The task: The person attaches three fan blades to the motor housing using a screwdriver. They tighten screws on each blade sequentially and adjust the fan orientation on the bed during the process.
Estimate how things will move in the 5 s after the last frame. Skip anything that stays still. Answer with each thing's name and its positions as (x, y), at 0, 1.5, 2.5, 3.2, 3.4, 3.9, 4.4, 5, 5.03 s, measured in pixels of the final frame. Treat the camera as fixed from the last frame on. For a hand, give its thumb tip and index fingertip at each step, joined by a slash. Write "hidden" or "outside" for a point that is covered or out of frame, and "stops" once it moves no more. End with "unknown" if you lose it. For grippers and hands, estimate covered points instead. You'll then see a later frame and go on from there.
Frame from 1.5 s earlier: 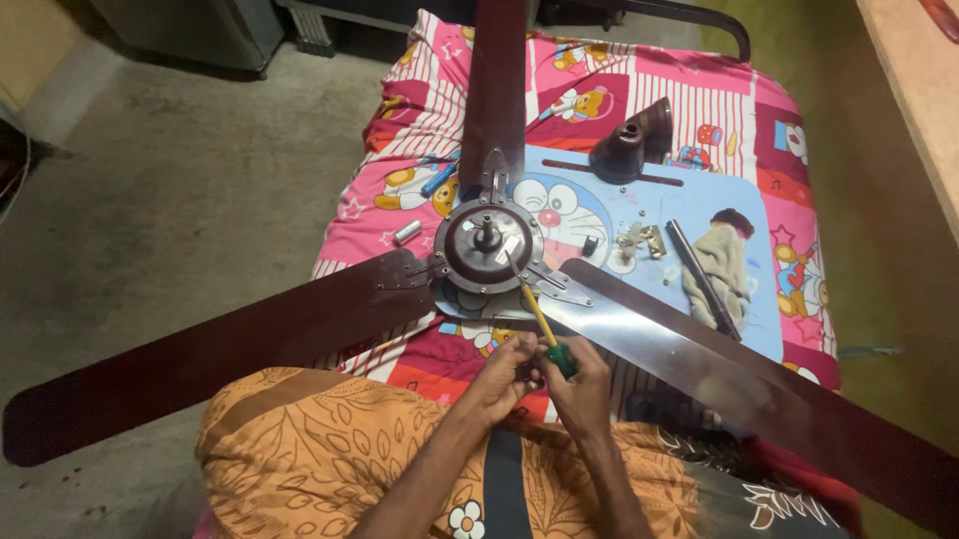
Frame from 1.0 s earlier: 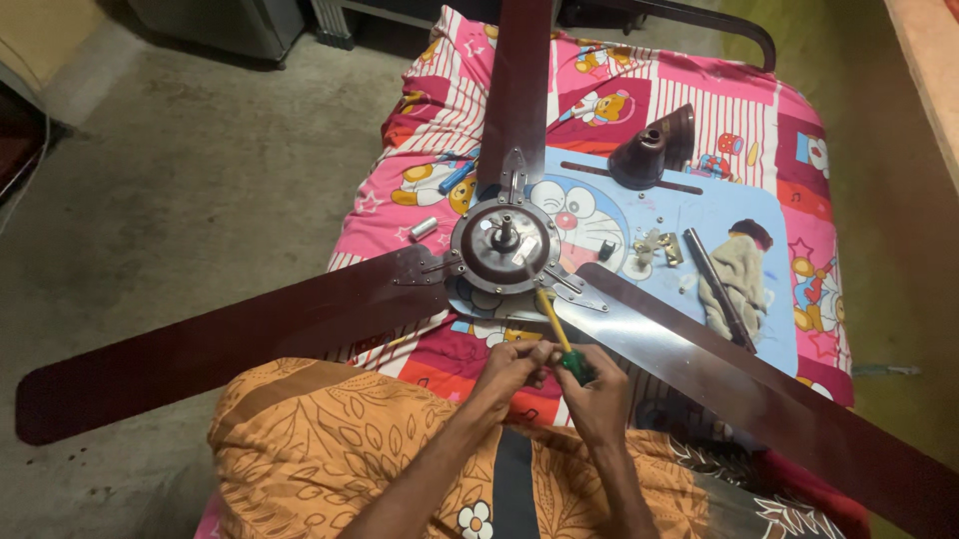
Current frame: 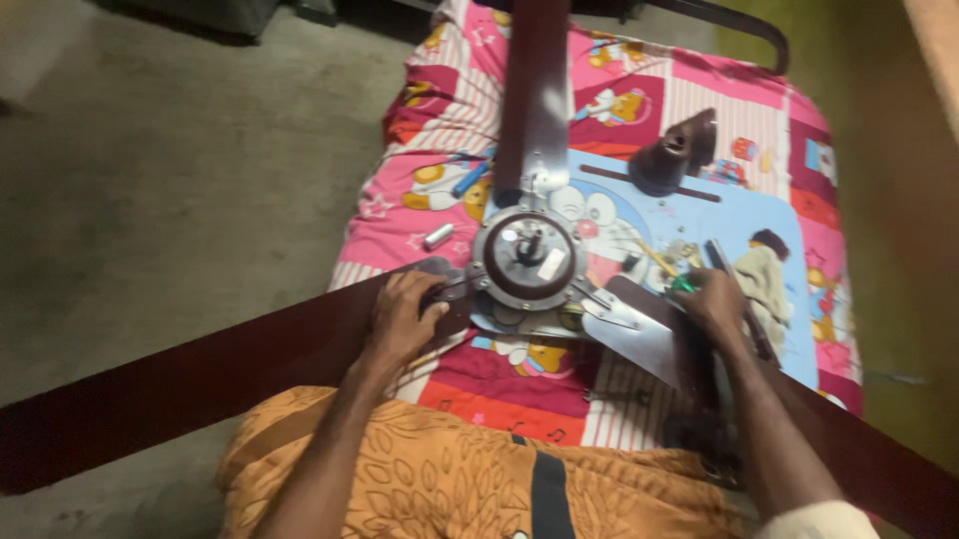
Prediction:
green-handled screwdriver: (667, 268) (439, 223) (442, 224) (449, 228) (446, 225) (449, 226) (438, 242) hidden hidden
ceiling fan motor with attached blades: (529, 258) (496, 264) (499, 269) (500, 268) (498, 268) (501, 267) (506, 264) (512, 258) (514, 257)
maroon fan blade: (225, 371) (204, 388) (204, 391) (205, 391) (205, 390) (213, 388) stops
left hand: (449, 305)/(447, 278) (453, 271)/(458, 259) (456, 270)/(454, 263) (458, 272)/(459, 263) (458, 272)/(459, 263) (455, 271)/(457, 263) (474, 308)/(457, 263) (458, 300)/(460, 270) (458, 300)/(460, 270)
right hand: (669, 293)/(684, 280) (426, 210)/(448, 186) (414, 214)/(445, 200) (427, 201)/(455, 190) (419, 199)/(448, 189) (423, 199)/(454, 192) (440, 170)/(443, 215) (394, 185)/(424, 201) (397, 186)/(429, 198)

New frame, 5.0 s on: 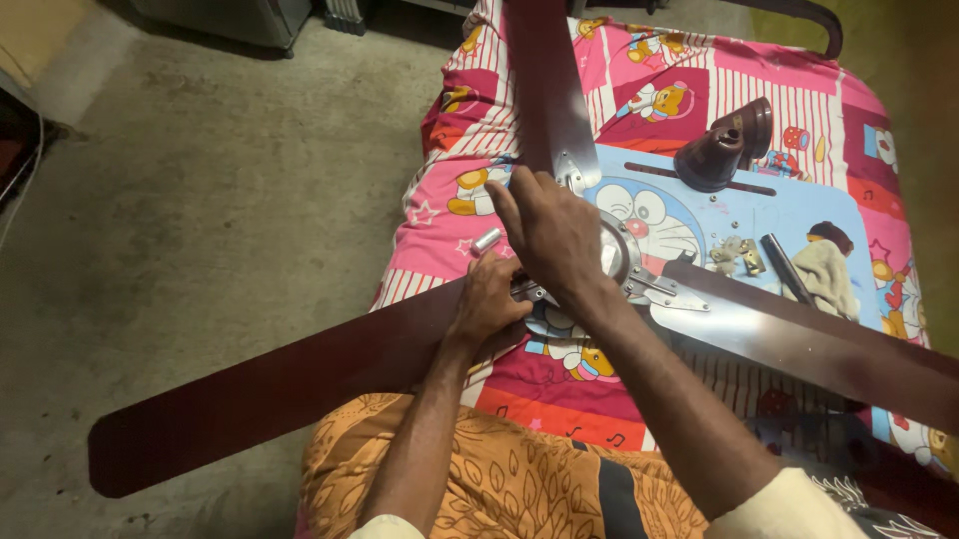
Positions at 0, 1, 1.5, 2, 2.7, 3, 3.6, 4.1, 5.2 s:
maroon fan blade: (300, 382) (301, 375) (279, 384) (269, 387) (269, 393) (272, 401) stops
right hand: (492, 189)/(519, 201) (530, 212)/(543, 201) (539, 221)/(548, 191) (543, 216)/(551, 190) (542, 225)/(530, 199) (541, 213)/(537, 197) (551, 224)/(535, 208) (548, 229)/(528, 207) (540, 211)/(558, 192)

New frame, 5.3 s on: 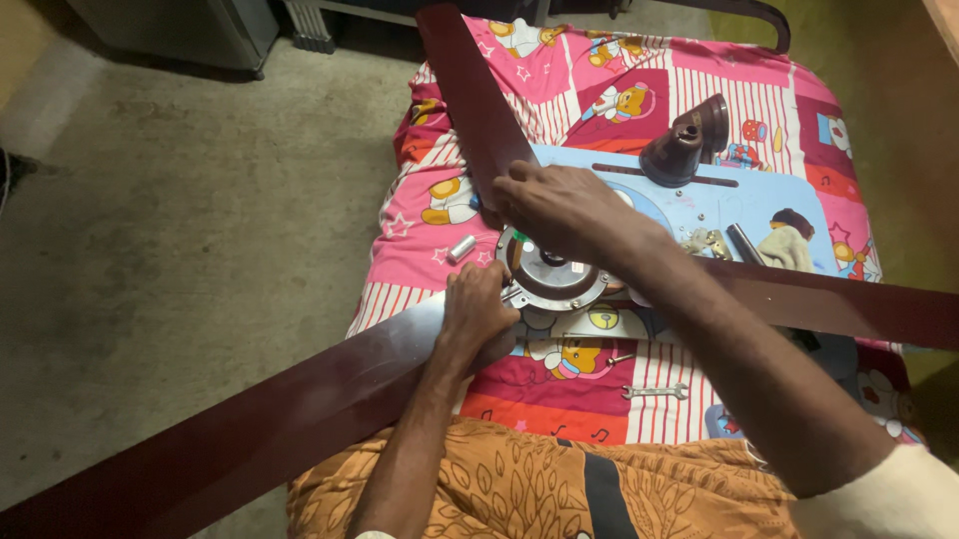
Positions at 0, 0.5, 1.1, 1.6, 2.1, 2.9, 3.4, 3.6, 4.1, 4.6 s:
green-handled screwdriver: (518, 237) (517, 234) (515, 237) (516, 229) (546, 205) (600, 403) (637, 371) (685, 308) (698, 298) (721, 374)
maroon fan blade: (255, 431) (258, 431) (258, 431) (269, 432) (297, 429) (295, 413) (309, 412) (311, 406) (280, 392) (412, 315)
left hand: (510, 304)/(505, 276) (509, 303)/(505, 276) (510, 304)/(504, 277) (512, 303)/(505, 274) (513, 293)/(496, 260) (545, 336)/(539, 307) (548, 346)/(530, 305) (534, 321)/(511, 283) (521, 338)/(510, 297) (561, 425)/(571, 410)
right hand: (500, 216)/(505, 198) (509, 220)/(504, 205) (503, 223)/(501, 196) (511, 221)/(500, 209) (580, 126)/(580, 111) (540, 315)/(550, 314) (578, 288)/(571, 279) (643, 241)/(648, 236) (666, 232)/(676, 226) (685, 288)/(683, 279)

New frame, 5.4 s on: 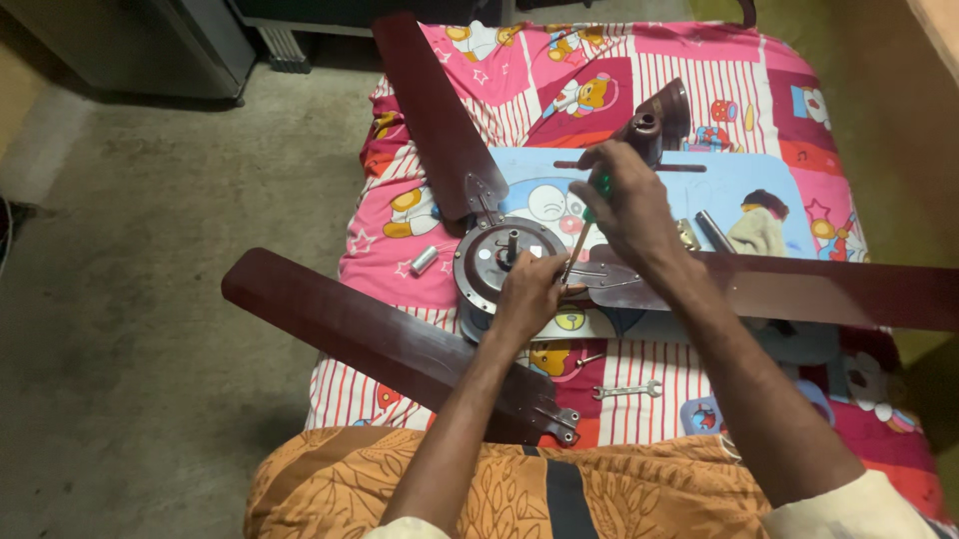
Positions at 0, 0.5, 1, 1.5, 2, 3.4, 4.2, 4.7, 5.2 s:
green-handled screwdriver: (586, 225) (588, 242) (585, 253) (585, 240) (586, 246) (592, 254) (624, 275) (636, 272) (637, 275)
maroon fan blade: (390, 344) (390, 344) (390, 344) (390, 344) (390, 344) (407, 353) (275, 12) (659, 125) (644, 173)
left hand: (563, 286)/(569, 253) (579, 280)/(570, 277) (572, 285)/(574, 281) (570, 282)/(567, 273) (577, 286)/(569, 280) (366, 328)/(319, 353) (122, 72)/(95, 90) (567, 116)/(544, 108) (579, 173)/(578, 172)
right hand: (573, 188)/(587, 165) (561, 202)/(585, 184) (580, 164)/(588, 216) (573, 197)/(577, 207) (563, 188)/(587, 223) (578, 216)/(594, 200) (624, 280)/(647, 283) (650, 276)/(669, 282) (658, 274)/(675, 279)

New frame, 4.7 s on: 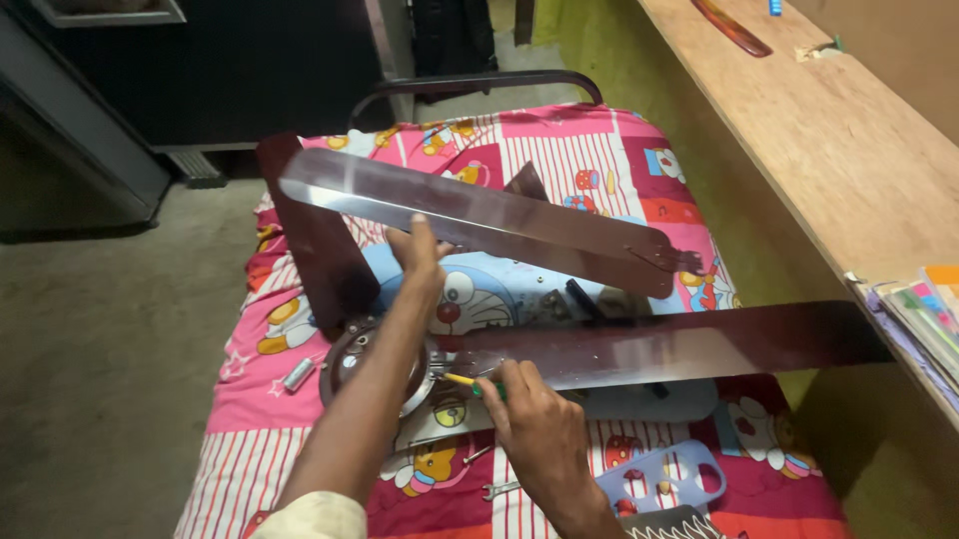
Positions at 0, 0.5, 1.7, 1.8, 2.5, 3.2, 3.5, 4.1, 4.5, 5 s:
green-handled screwdriver: (466, 382) (468, 384) (400, 354) (401, 353) (408, 346) (410, 358) (407, 369) (407, 362) (415, 362) (436, 344)
maroon fan blade: (487, 220) (508, 256) (534, 263) stops
left hand: (420, 216)/(401, 209) (461, 259)/(464, 256) (424, 380)/(431, 373) (422, 379)/(433, 371) (427, 374)/(433, 375) (432, 378)/(432, 375) (433, 391)/(430, 384) stops
right hand: (480, 384)/(503, 385) (487, 381)/(510, 381) (374, 336)/(396, 312) (370, 333)/(392, 311) (386, 321)/(410, 300) (374, 299)/(408, 299) (378, 291)/(407, 339) (413, 343)/(391, 336) (405, 342)/(399, 328) (417, 314)/(439, 294)

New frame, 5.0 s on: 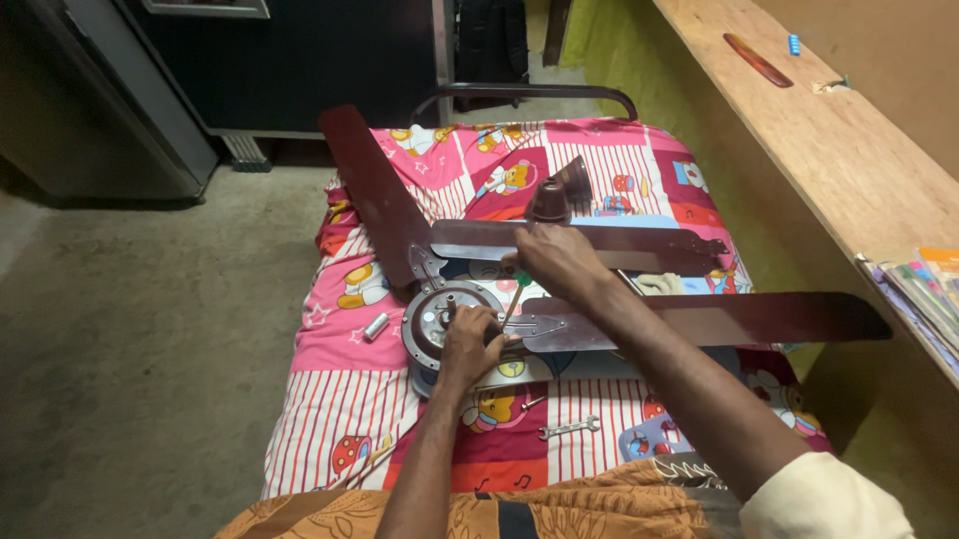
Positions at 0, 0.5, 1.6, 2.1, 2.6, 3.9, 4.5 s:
green-handled screwdriver: (520, 289) (512, 284) (561, 287) (638, 326) (633, 334) (610, 341) (609, 347)
right hand: (508, 262)/(524, 248) (503, 270)/(500, 247) (597, 261)/(593, 249) (675, 361)/(673, 348) (674, 365)/(673, 350) (652, 377)/(639, 346) (648, 379)/(636, 350)

